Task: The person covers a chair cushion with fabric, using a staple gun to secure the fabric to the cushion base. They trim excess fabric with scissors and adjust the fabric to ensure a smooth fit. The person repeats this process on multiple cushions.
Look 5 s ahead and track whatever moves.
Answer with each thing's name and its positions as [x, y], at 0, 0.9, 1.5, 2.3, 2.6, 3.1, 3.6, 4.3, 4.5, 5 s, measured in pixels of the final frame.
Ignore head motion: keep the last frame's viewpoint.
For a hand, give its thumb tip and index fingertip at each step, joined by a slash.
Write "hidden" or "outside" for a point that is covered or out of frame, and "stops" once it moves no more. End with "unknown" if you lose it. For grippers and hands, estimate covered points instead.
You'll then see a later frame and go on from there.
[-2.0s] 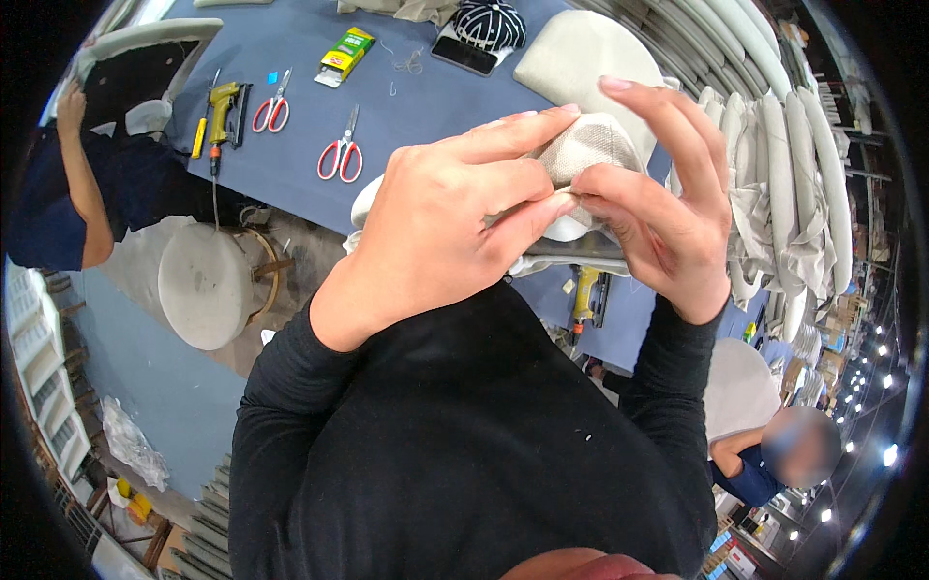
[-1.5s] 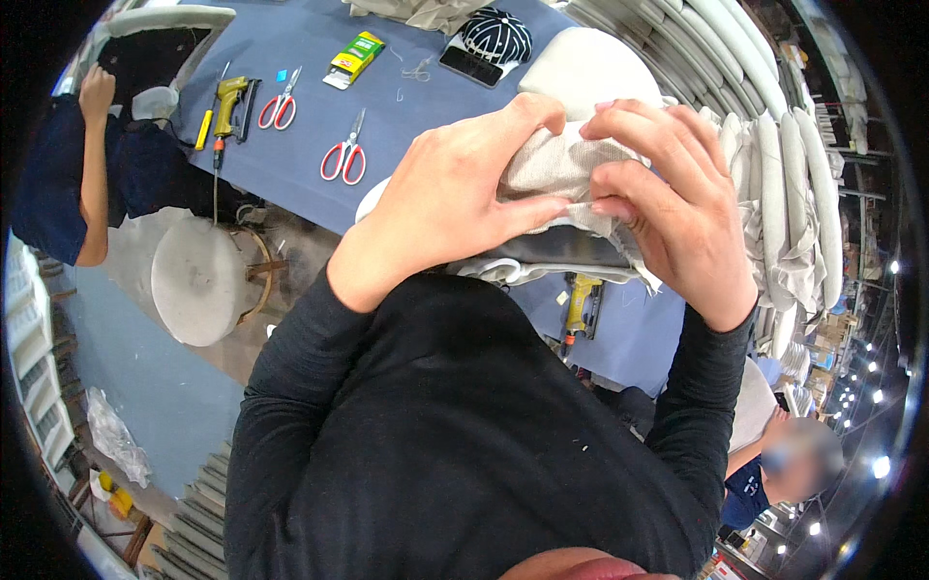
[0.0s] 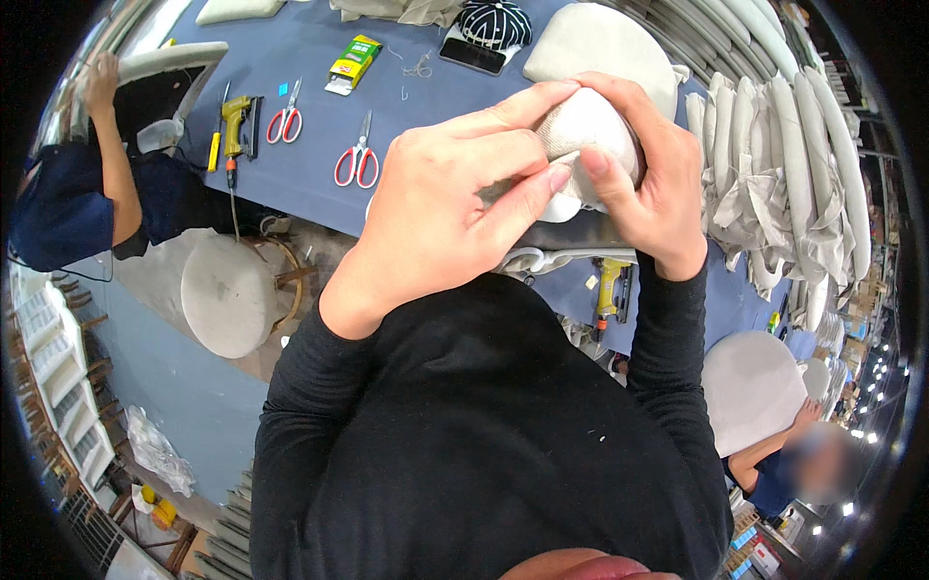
beige fabric-covered chair cushion with black base: [581, 181] [566, 175] [555, 165] [614, 190] [587, 206] [582, 196] [589, 189] [533, 174] [544, 199] [565, 191]
yellow pneumatic staple gun: [611, 286] [611, 286] [610, 277] [663, 285] [635, 310] [633, 299] [671, 300] [625, 285] [648, 285] [648, 285]
left hand: [547, 180]/[523, 181] [551, 183]/[566, 82] [470, 108]/[478, 37] [592, 155]/[645, 91] [575, 159]/[636, 97] [567, 167]/[630, 106] [554, 166]/[615, 101] [473, 181]/[423, 94] [424, 223]/[370, 132] [329, 115]/[313, 75]
right hand: [571, 151]/[575, 80] [565, 172]/[579, 90] [594, 301]/[620, 285] [647, 279]/[601, 242] [606, 302]/[567, 254] [578, 300]/[563, 258] [569, 288]/[529, 256] [596, 302]/[625, 295] [586, 266]/[620, 254] [641, 269]/[692, 196]

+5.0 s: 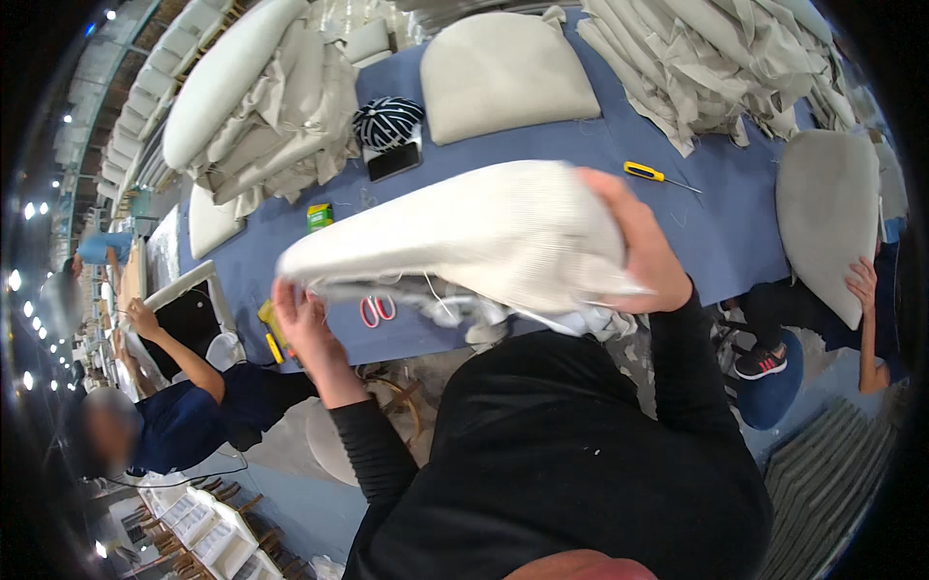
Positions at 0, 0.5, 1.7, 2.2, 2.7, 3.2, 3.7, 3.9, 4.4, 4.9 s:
beige fabric-covered chair cushion with black base: [479, 254] [442, 263] [553, 236] [523, 277] [552, 282] [548, 280] [564, 262] [574, 258] [586, 246] [585, 257]
large red and white scissors: [376, 303] [376, 303] [379, 289] [419, 264] [569, 277] [565, 277] [578, 269] [584, 263] [590, 256] [593, 258]
left hand: [308, 305]/[283, 284] [416, 229]/[387, 199] [390, 310]/[376, 312] [437, 290]/[427, 293] [532, 312]/[537, 264] [529, 305]/[540, 262] [539, 297]/[554, 252] [552, 293]/[566, 254] [556, 282]/[564, 243] [564, 276]/[579, 244]
right hand: [567, 280]/[557, 179] [491, 252]/[480, 156] [622, 190]/[642, 143] [602, 246]/[602, 214] [617, 227]/[652, 228] [609, 250]/[634, 252] [633, 224]/[661, 228] [642, 197]/[674, 203] [651, 196]/[668, 195] [640, 220]/[676, 219]

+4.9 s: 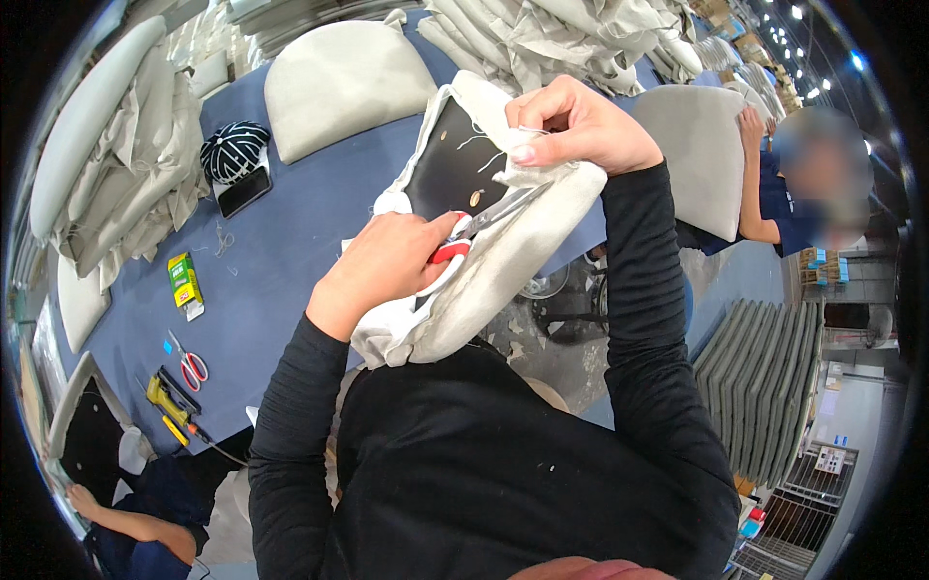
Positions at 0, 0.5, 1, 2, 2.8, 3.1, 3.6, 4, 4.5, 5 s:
large red and white scissors: [469, 229] [460, 240] [466, 235] [474, 228] [487, 227] [489, 238] [498, 257] [496, 243] [494, 243] [500, 236]
left hand: [446, 253]/[452, 219] [440, 266]/[444, 230] [437, 261]/[445, 224] [445, 254]/[454, 216] [464, 250]/[465, 221] [465, 269]/[462, 242] [470, 291]/[472, 249] [472, 281]/[473, 246] [468, 282]/[472, 247] [481, 261]/[467, 239]
right hand: [520, 168]/[552, 161] [533, 172]/[548, 165] [528, 166]/[536, 162] [531, 165]/[542, 166] [530, 167]/[545, 166] [535, 161]/[552, 163] [560, 152]/[551, 154] [561, 153]/[555, 152] [560, 152]/[560, 154] [549, 156]/[546, 154]

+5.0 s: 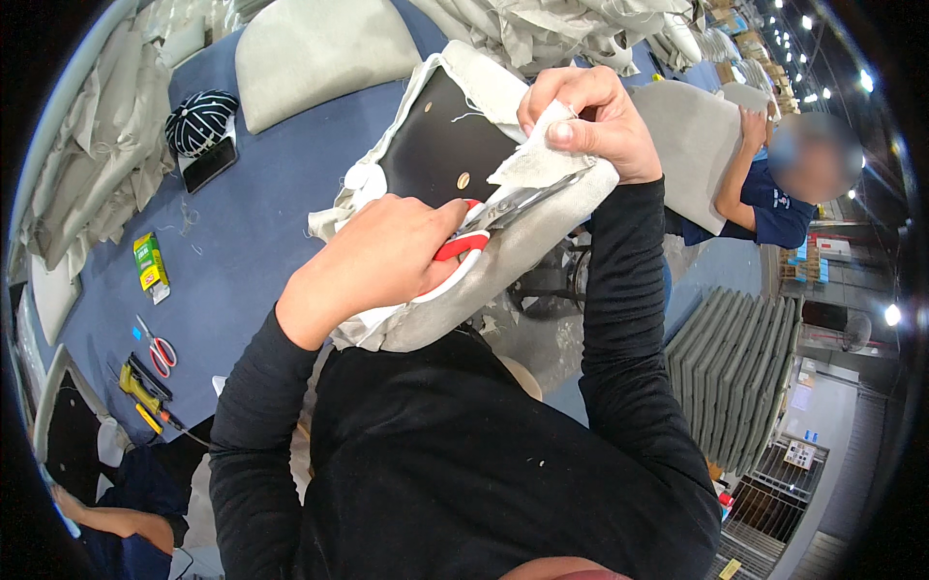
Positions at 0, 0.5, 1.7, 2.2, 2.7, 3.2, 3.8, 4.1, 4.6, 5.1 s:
beige fabric-covered chair cushion with black base: [462, 196] [458, 194] [453, 205] [459, 209] [456, 207] [459, 207] [454, 212] [448, 227] [414, 253] [380, 268]
large red and white scissors: [482, 222] [487, 258] [470, 287] [459, 295] [447, 289] [447, 287] [438, 298] [435, 331] [419, 343] [409, 359]
left hand: [459, 250]/[444, 224] [465, 306]/[443, 275] [436, 361]/[408, 357] [429, 370]/[423, 363] [428, 365]/[419, 354] [420, 360]/[411, 348] [426, 372]/[409, 364] [429, 395]/[396, 394] [410, 416]/[398, 412] [371, 426]/[359, 403]
right hand: [548, 141]/[544, 137] [528, 139]/[534, 143] [493, 173]/[503, 165] [480, 187]/[481, 172] [461, 191]/[462, 178] [452, 193]/[457, 183] [440, 199]/[472, 188] [431, 224]/[477, 212] [401, 191]/[423, 193] [394, 200]/[416, 204]

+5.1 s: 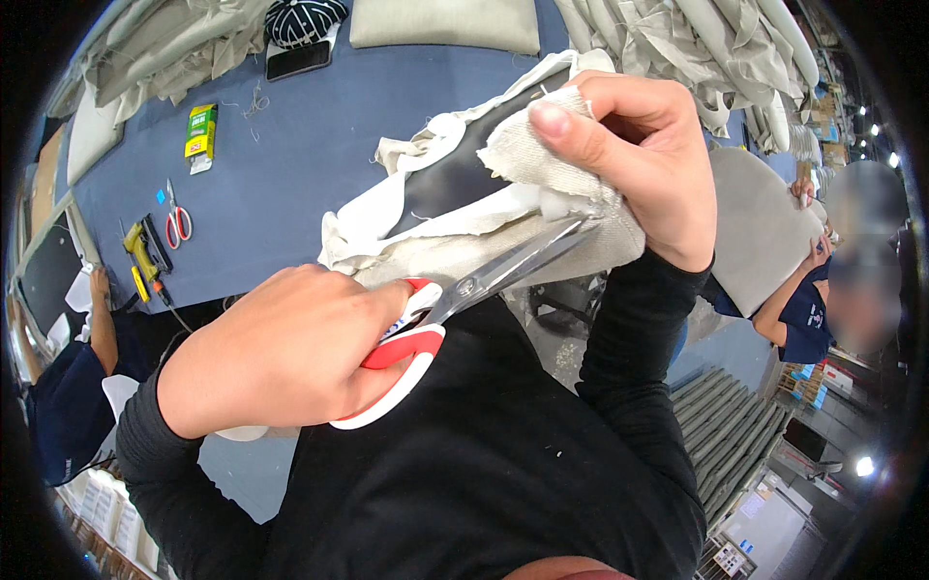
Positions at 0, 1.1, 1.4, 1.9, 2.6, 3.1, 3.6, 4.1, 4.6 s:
beige fabric-covered chair cushion with black base: [479, 186] [482, 167] [485, 163] [486, 165] [482, 167] [503, 175] [526, 170] [525, 194] [515, 180]
large red and white scissors: [450, 300] [460, 289] [459, 288] [470, 285] [461, 302] [429, 299] [332, 175] [345, 189] [345, 189]
left hand: [384, 357]/[379, 328] [408, 352]/[393, 322] [405, 350]/[399, 319] [412, 338]/[401, 316] [426, 382]/[404, 362] [401, 378]/[409, 346] [332, 182]/[314, 175] [603, 178]/[596, 159] [494, 299]/[495, 182]
right hand: [527, 124]/[536, 141] [525, 116]/[540, 132] [526, 121]/[541, 137] [528, 127]/[548, 144] [520, 116]/[538, 134] [551, 90]/[547, 116] [670, 59]/[642, 70] [653, 58]/[630, 82] [607, 25]/[594, 40]

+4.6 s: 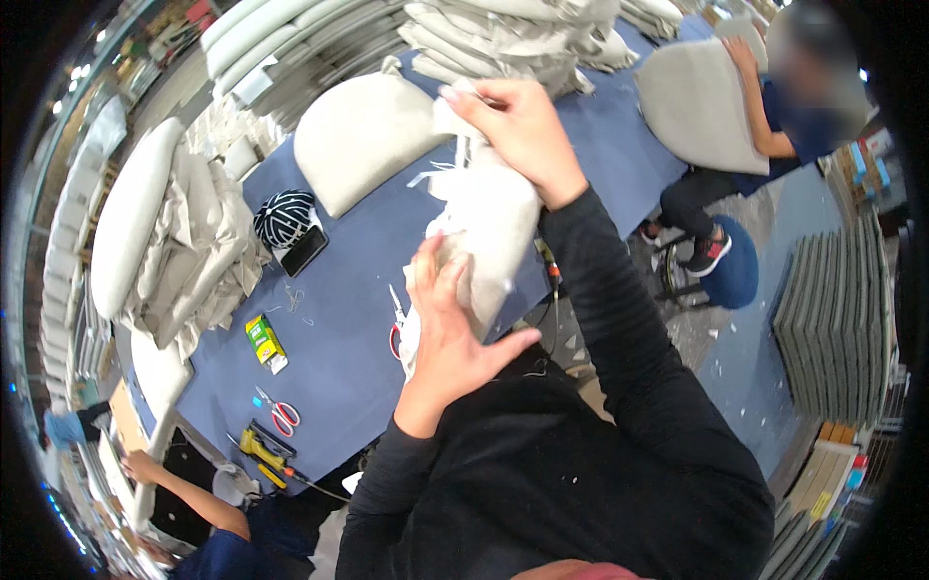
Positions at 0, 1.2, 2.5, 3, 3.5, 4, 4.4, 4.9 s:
beige fabric-covered chair cushion with black base: [479, 239] [496, 189] [498, 173] [482, 158] [468, 148] [473, 140] [493, 121] [496, 116]
left hand: [532, 323]/[464, 250] [457, 275]/[430, 247] [472, 117]/[456, 103] [469, 110]/[471, 102] [456, 116]/[453, 84] [484, 75]/[483, 61] [504, 75]/[507, 63] [513, 67]/[511, 61]
right hand: [448, 102]/[455, 113] [497, 138]/[527, 48] [486, 105]/[475, 73] [475, 91]/[472, 63] [475, 105]/[460, 65] [494, 100]/[501, 94] [517, 88]/[525, 92] [516, 79]/[524, 79]

